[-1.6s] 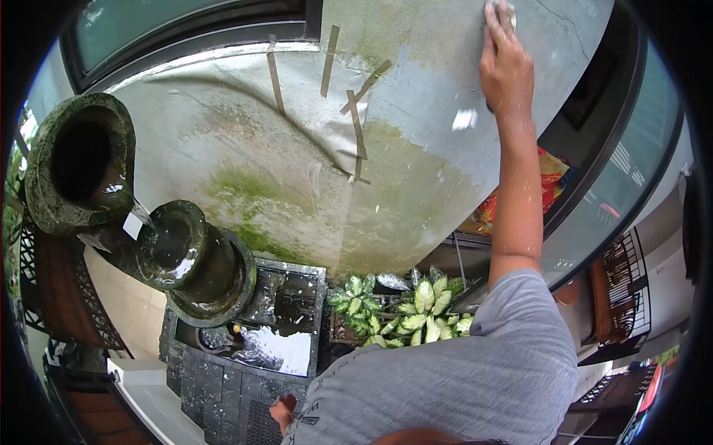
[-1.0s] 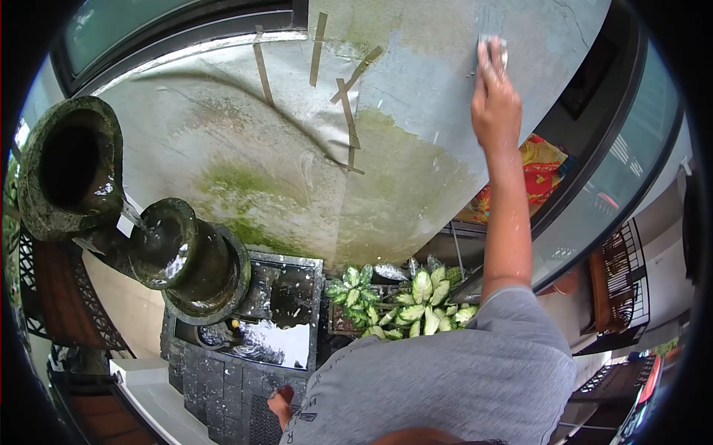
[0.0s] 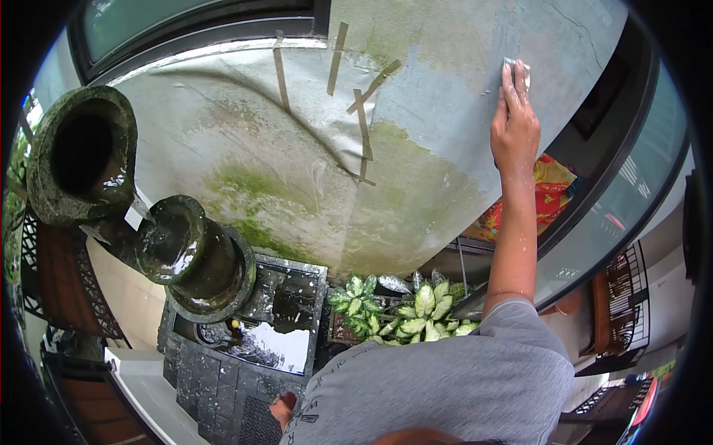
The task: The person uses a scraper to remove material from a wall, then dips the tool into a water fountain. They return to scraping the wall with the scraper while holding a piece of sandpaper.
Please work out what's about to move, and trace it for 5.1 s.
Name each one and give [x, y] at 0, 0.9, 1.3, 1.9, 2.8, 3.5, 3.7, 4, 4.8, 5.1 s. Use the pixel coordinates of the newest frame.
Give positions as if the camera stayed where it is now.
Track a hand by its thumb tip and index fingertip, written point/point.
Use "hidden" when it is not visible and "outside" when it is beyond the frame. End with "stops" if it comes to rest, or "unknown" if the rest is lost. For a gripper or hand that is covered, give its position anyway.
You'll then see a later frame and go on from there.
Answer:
metal scraper with dark handle: [515, 89] [523, 30] [524, 30] [517, 48] [489, 97] [494, 87] [486, 135] [496, 75] [495, 89] [489, 97]
right hand: [507, 95]/[504, 67] [516, 31]/[507, 2] [517, 34]/[507, 4] [509, 53]/[503, 24] [481, 108]/[481, 73] [487, 99]/[485, 63] [478, 145]/[477, 116] [489, 84]/[485, 50] [487, 97]/[484, 63] [480, 108]/[479, 75]

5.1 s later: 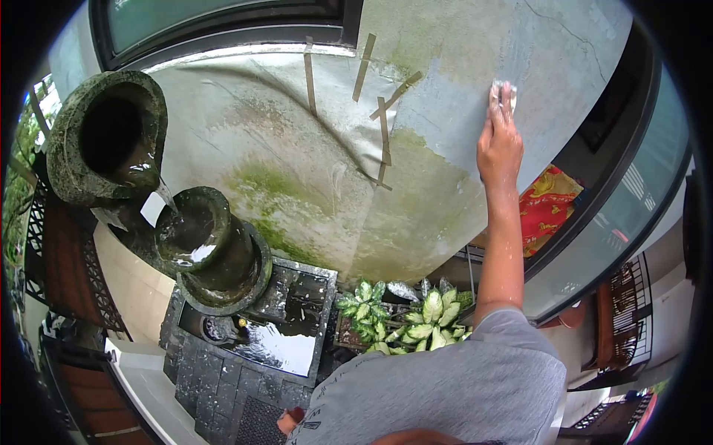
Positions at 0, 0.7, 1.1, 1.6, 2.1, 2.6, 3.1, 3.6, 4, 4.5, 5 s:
metal scraper with dark handle: [501, 109] [514, 69] [504, 123] [521, 35] [523, 55] [524, 56] [480, 173] [500, 101] [502, 98] [491, 150] [503, 83]
small reddish-brown sanding tool: [296, 414] [291, 409] [283, 404] [280, 403] [292, 407] [288, 405] [296, 406] [290, 406] [286, 404] [284, 403] [273, 395]
left hand: [285, 402]/[287, 406] [276, 397]/[281, 400] [274, 397]/[275, 402] [276, 395]/[275, 398] [274, 398]/[275, 401] [279, 401]/[280, 407] [278, 401]/[280, 406] [278, 400]/[281, 406] [280, 398]/[285, 402] [275, 396]/[277, 403] [264, 388]/[266, 392]
right hand: [493, 119]/[493, 88] [507, 73]/[503, 41] [498, 128]/[494, 94] [512, 43]/[505, 15] [518, 58]/[512, 30] [516, 54]/[510, 28] [474, 178]/[475, 151] [494, 110]/[493, 78] [493, 104]/[492, 70] [484, 159]/[485, 129] [494, 89]/[493, 59]

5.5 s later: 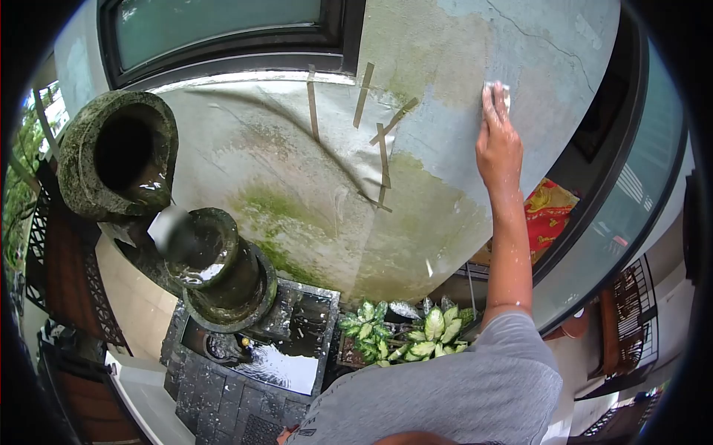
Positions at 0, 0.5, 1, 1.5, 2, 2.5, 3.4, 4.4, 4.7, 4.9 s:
metal scraper with dark handle: [496, 109] [497, 108] [498, 105] [499, 100] [506, 83] [503, 107] [502, 79] [491, 134] [417, 295] [396, 335]
small reddish-brown sanding tool: [294, 429] [285, 419] [288, 421] [288, 422] [275, 417] [285, 426] [288, 432] [292, 429] [292, 424] [293, 420]
left hand: [277, 412]/[279, 417] [271, 410]/[281, 415] [277, 410]/[282, 413] [281, 415]/[285, 419] [267, 411]/[269, 415] [276, 418]/[279, 422] [277, 425]/[280, 429] [281, 425]/[284, 429] [284, 433]/[285, 439] [288, 425]/[286, 430]
right hand: [490, 121]/[486, 90] [492, 119]/[486, 85] [494, 112]/[488, 80] [494, 106]/[489, 76] [503, 88]/[495, 59] [498, 114]/[492, 84] [497, 81]/[489, 53] [486, 145]/[482, 113] [414, 304]/[414, 289] [392, 346]/[390, 331]

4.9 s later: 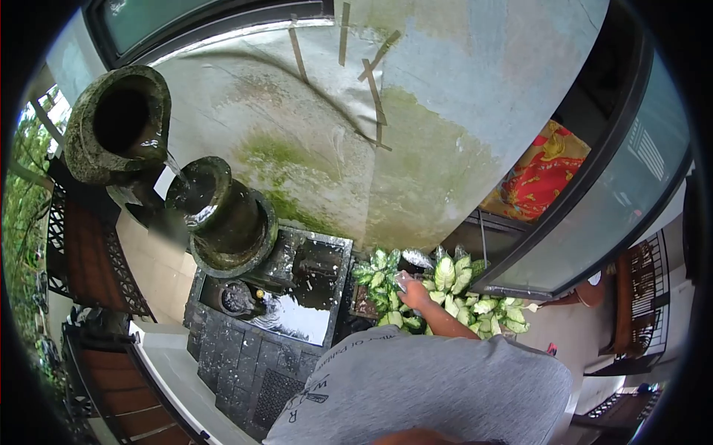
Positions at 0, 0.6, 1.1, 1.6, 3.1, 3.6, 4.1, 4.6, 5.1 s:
metal scraper with dark handle: [403, 283] hidden hidden [385, 350] [407, 247] [486, 93] [481, 87] [480, 91] [475, 56]
small reddish-brown sanding tool: [301, 371] [303, 359] [294, 378] [286, 394] [288, 400] [299, 353] [303, 359] [299, 350] [302, 361]
left hand: [296, 376]/[295, 382] [303, 355]/[299, 352] [289, 363]/[289, 366] [289, 390]/[287, 388] [281, 393]/[285, 395] [292, 345]/[292, 352] [296, 353]/[295, 359] [293, 343]/[293, 350] [295, 353]/[295, 359]
right hand: [399, 294]/[397, 278] [414, 331]/[417, 331] [399, 363]/[403, 360] [379, 347]/[379, 345] [397, 249]/[401, 223] [478, 98]/[477, 75] [473, 88]/[469, 66] [476, 105]/[467, 72] [472, 66]/[462, 42]

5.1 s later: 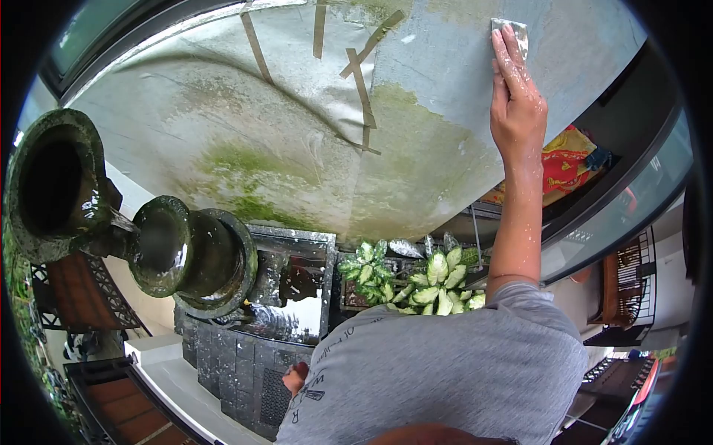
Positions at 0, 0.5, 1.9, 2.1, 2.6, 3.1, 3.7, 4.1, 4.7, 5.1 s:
metal scraper with dark handle: [509, 58] [508, 62] [398, 269] [409, 278] [495, 97] [503, 80] [501, 87] [502, 72] [503, 72] [504, 59]
small reddish-brown sanding tool: [301, 369] [290, 363] [300, 369] [306, 381] [286, 359] [295, 378] [282, 360] [291, 366] stops
left hand: [293, 363]/[294, 368] [284, 360]/[284, 365] [288, 366]/[289, 368] [305, 373]/[306, 376] [277, 356]/[279, 357] [287, 365]/[293, 365] [272, 352]/[280, 354] [282, 360]/[290, 362] stops
right hand: [502, 69]/[494, 36] [501, 77]/[491, 38] [404, 285]/[388, 261] [418, 295]/[403, 273] [494, 134]/[492, 83] [501, 113]/[496, 60] [495, 118]/[491, 69] [501, 102]/[491, 51] [497, 100]/[490, 49] [498, 88]/[491, 35]

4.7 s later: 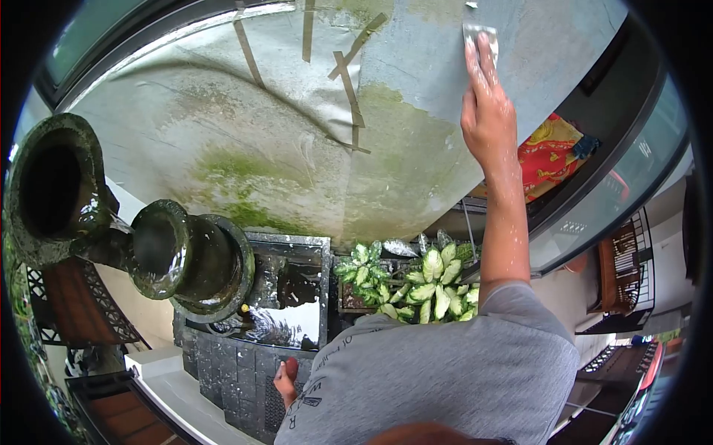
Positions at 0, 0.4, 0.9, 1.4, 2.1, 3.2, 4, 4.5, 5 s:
metal scraper with dark handle: [481, 65] [482, 52] [490, 11] outside [479, 58] [332, 262] [349, 269] [346, 290] [346, 238]
small reddish-brown sanding tool: [291, 367] [294, 368] [292, 361] [289, 360] [292, 365] [305, 381] stops
left hand: [282, 361]/[288, 363] [285, 360]/[292, 363] [284, 354]/[291, 356] [280, 354]/[286, 354] [285, 356]/[289, 357] [305, 379]/[300, 377] [308, 378]/[302, 378] [307, 377]/[301, 377] [308, 379]/[309, 379]
right hand: [478, 92]/[468, 44] [478, 81]/[468, 31] [490, 29]/outside [493, 29]/outside [468, 82]/[463, 31] [326, 317]/[326, 311] [336, 338]/[332, 325] [360, 287]/[317, 250] [357, 249]/[351, 226]

